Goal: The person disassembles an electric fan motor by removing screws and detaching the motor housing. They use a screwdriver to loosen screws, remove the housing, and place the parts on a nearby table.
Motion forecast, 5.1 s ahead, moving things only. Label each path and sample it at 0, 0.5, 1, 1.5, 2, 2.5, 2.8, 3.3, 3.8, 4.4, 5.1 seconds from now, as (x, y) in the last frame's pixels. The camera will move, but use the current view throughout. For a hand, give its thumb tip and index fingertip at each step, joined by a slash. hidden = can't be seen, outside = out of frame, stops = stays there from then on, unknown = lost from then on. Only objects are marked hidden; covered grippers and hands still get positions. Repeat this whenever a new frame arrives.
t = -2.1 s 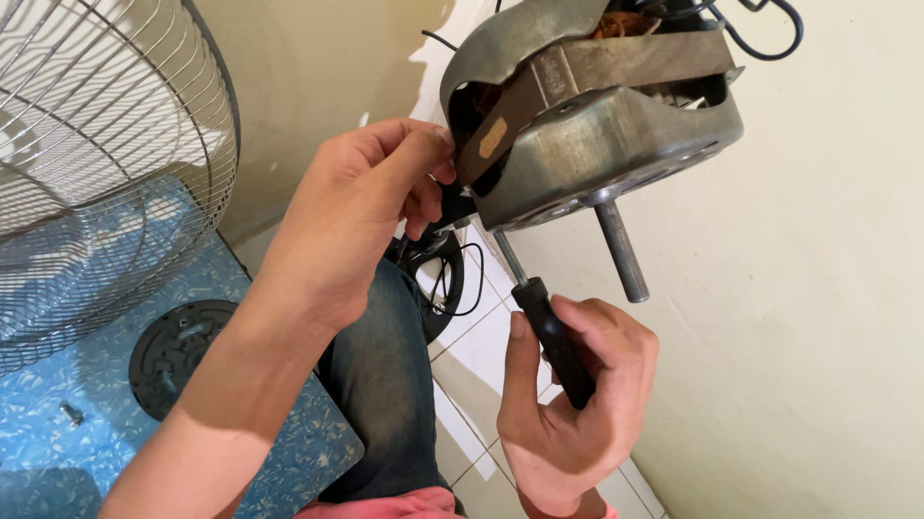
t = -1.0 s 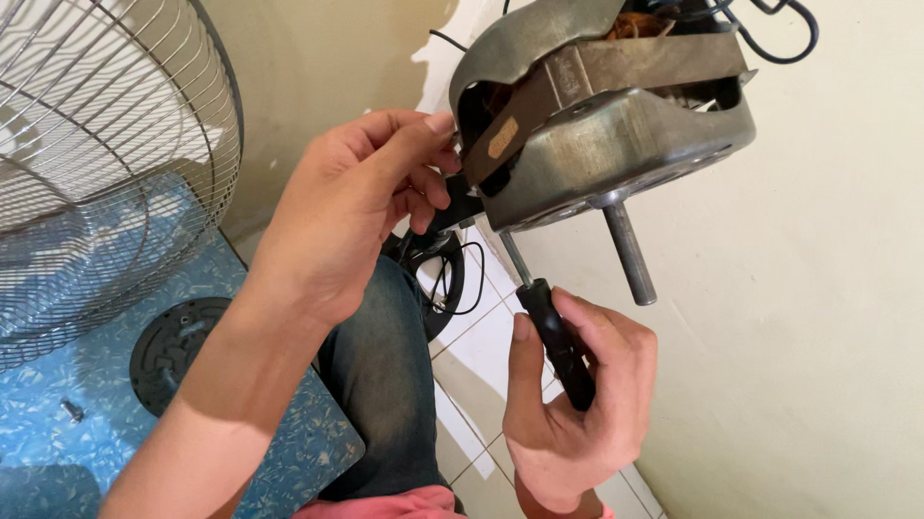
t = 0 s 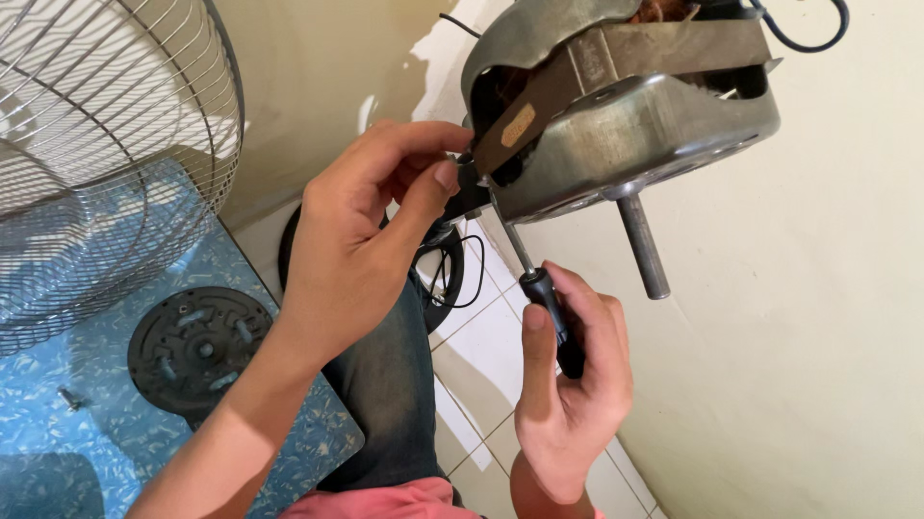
black-handled screwdriver: (537, 285) (506, 288) (507, 318) (527, 289) (535, 282) (537, 281) (543, 279) (546, 280) (552, 297) (467, 358) (315, 399)
metal fan motor: (621, 94) (625, 89) (630, 92) (622, 102) (626, 115) (627, 111) (628, 112) (615, 107) outside stops
long silver bolt: (488, 186) (482, 181) (482, 181) (483, 189) (484, 197) (485, 205) (488, 205) (485, 202) (499, 228) (370, 314) (194, 374)
small metal nut: hidden hidden hidden hidden hidden hidden hidden hidden (410, 217) (313, 301) (158, 377)
left hand: (446, 172)/(462, 140) (446, 172)/(458, 137) (443, 173)/(460, 140) (450, 182)/(456, 144) (456, 192)/(467, 158) (456, 191)/(468, 155) (458, 191)/(472, 161) (446, 191)/(452, 165) (421, 233)/(423, 201) (306, 319)/(310, 283) (154, 394)/(143, 361)
right hand: (531, 306)/(550, 275) (479, 299)/(508, 271) (477, 241)/(505, 236) (479, 225)/(482, 212) (494, 211)/(487, 212) (502, 214)/(484, 222) (515, 220)/(496, 251) (515, 225)/(499, 252) (517, 252)/(508, 245) (395, 325)/(401, 304) (229, 371)/(240, 354)

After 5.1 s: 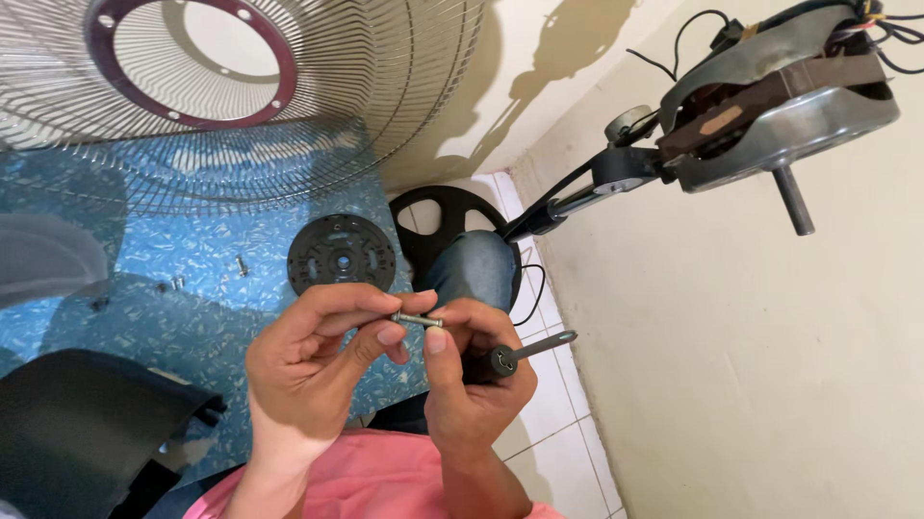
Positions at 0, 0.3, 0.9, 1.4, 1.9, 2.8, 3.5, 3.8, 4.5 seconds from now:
black-handled screwdriver: (504, 360) (462, 363) (424, 369) (419, 366) (418, 369) (391, 367) (379, 347) (372, 339) (358, 311)
long silver bolt: (419, 320) (379, 334) (356, 359) (349, 369) (351, 378) (323, 381) (305, 375) (303, 372) (301, 325)
small metal nut: (394, 316) (353, 333) (333, 361) (323, 372) (323, 381) (293, 386) (297, 379) (295, 377) (302, 333)
left hand: (389, 328)/(385, 301) (351, 341)/(352, 319) (336, 371)/(331, 349) (337, 389)/(305, 337) (320, 411)/(295, 346) (315, 398)/(271, 352) (302, 393)/(270, 367) (306, 390)/(285, 365) (311, 343)/(298, 333)
right hand: (435, 326)/(448, 313) (398, 338)/(408, 324) (381, 354)/(366, 366) (379, 366)/(366, 376) (379, 373)/(366, 389) (356, 372)/(344, 385) (343, 355)/(339, 374) (333, 352)/(334, 367) (328, 318)/(327, 333)

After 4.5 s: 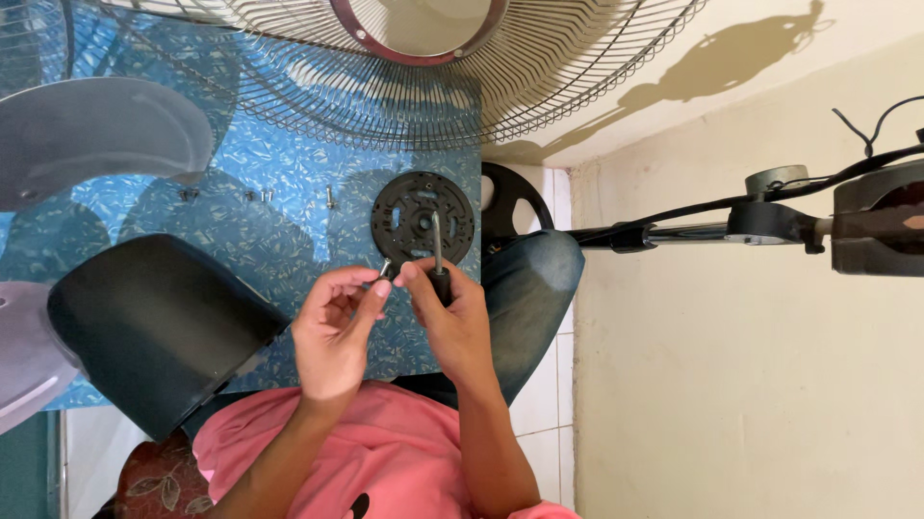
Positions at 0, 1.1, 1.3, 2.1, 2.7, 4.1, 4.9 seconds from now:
black-handled screwdriver: (439, 272) (388, 241) (386, 237) (391, 235) (605, 286) (887, 339) (868, 334)
metal fan motor: (892, 219) (892, 219) (892, 219) (892, 219) (892, 219) (906, 220) (911, 218)
long silver bolt: (384, 270) (346, 200) (343, 192) (344, 211) stops
small metal nut: (381, 277) hidden hidden (345, 218) stops
left hand: (383, 289)/(373, 275) (350, 227)/(342, 221) (347, 221)/(339, 215) (337, 221)/(324, 213) (534, 251)/(536, 240) (853, 250)/(900, 202) (877, 229)/(905, 182)
right hand: (409, 271)/(401, 284) (374, 245)/(377, 239) (372, 239)/(374, 231) (376, 240)/(380, 233) (583, 275)/(586, 268) (882, 308)/(883, 282) (868, 309)/(862, 286)

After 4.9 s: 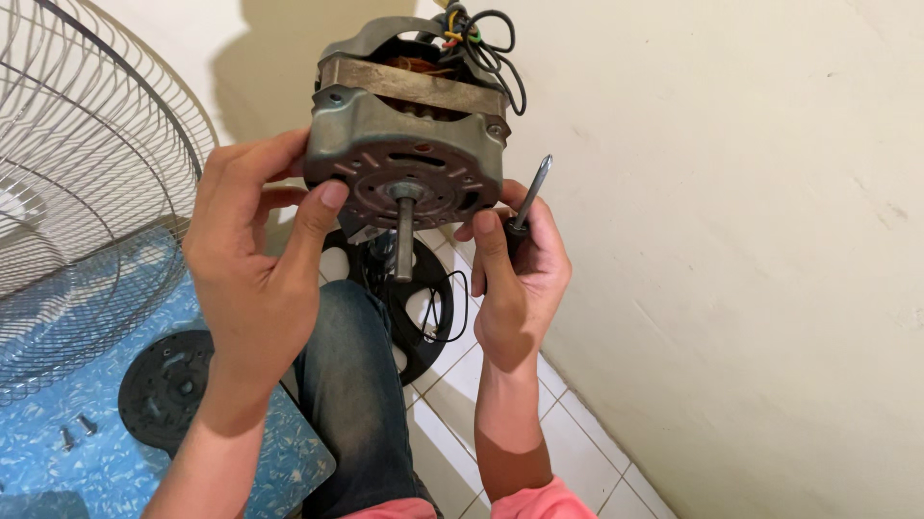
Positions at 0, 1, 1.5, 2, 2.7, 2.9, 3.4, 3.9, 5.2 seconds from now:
black-handled screwdriver: (518, 225) (518, 272) (516, 272) (516, 265) (527, 270) (532, 272) (534, 270) (540, 268) (528, 267)
metal fan motor: (409, 127) (420, 148) (443, 170) (413, 172) (399, 193) (404, 196) (419, 206) (423, 201) (411, 195)
long silver bolt: (495, 130) (495, 130) (495, 130) (495, 130) (479, 192) (483, 197) (493, 189) (497, 184) (483, 183)
left hand: (340, 182)/(310, 133) (434, 210)/(417, 141) (471, 231)/(471, 141) (424, 97)/(424, 73) (482, 114)/(446, 141) (474, 114)/(449, 147) (496, 118)/(455, 140) (495, 108)/(457, 134) (483, 104)/(476, 128)
right hand: (485, 210)/(492, 181) (509, 295)/(536, 236) (507, 285)/(517, 233) (501, 272)/(519, 241) (509, 271)/(525, 242) (519, 278)/(531, 248) (520, 273)/(536, 236) (528, 283)/(563, 244) (525, 286)/(545, 252)

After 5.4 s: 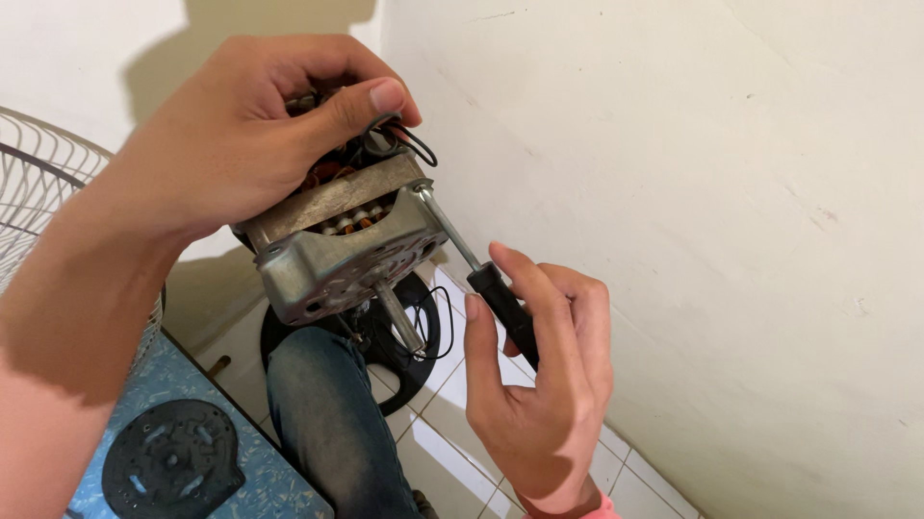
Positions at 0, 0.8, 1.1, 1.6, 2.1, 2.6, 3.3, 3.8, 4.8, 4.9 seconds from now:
metal fan motor: (341, 219) (349, 233) (350, 237) (350, 238) (350, 235) (347, 227) (334, 221) (329, 219) (336, 210) (338, 210)
long silver bolt: (423, 190) (425, 197) (425, 198) (426, 201) (428, 200) (428, 198) (440, 191) (438, 185) (446, 176) (450, 173)
left hand: (394, 97)/(405, 124) (384, 116)/(401, 141) (383, 133)/(401, 146) (388, 135)/(406, 150) (389, 134)/(404, 151) (404, 107)/(416, 147) (387, 133)/(364, 120) (366, 138)/(378, 139) (384, 129)/(394, 139) (385, 127)/(394, 137)
right hand: (481, 300)/(500, 249) (492, 300)/(506, 259) (490, 299)/(509, 264) (483, 298)/(505, 264) (477, 293)/(504, 259) (472, 287)/(495, 250) (482, 280)/(506, 247) (488, 285)/(509, 245) (479, 285)/(520, 248) (479, 281)/(518, 250)

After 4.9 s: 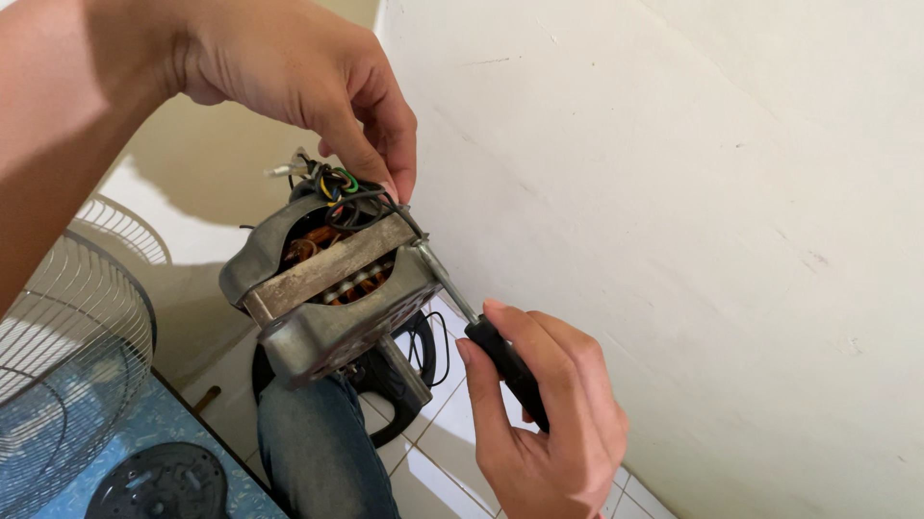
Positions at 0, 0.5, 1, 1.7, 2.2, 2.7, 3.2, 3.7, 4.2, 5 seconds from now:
black-handled screwdriver: (481, 330) (487, 327) (490, 327) (484, 326) (492, 332) (490, 339) (487, 338) (498, 337) (485, 287) (456, 243)
metal fan motor: (331, 277) (329, 278) (333, 284) (343, 297) (343, 297) (359, 321) (361, 320) (368, 319) (366, 321) (358, 321)
long silver bolt: (420, 245) (419, 245) (423, 246) (419, 250) (427, 261) (414, 277) (411, 275) (411, 275) (406, 276) (392, 268)
left hand: (379, 192)/(391, 198) (373, 193)/(383, 197) (381, 196)/(386, 204) (382, 175)/(384, 161) (378, 251)/(386, 217) (373, 258)/(390, 223) (371, 272)/(382, 286) (370, 271)/(367, 280) (374, 295)/(369, 290) (365, 290)/(369, 276)
right hand: (468, 337)/(500, 307) (479, 342)/(516, 288) (481, 339)/(510, 290) (478, 335)/(499, 296) (486, 339)/(506, 311) (479, 347)/(495, 313) (477, 342)/(485, 314) (489, 342)/(498, 319) (443, 276)/(446, 257) (416, 250)/(418, 246)

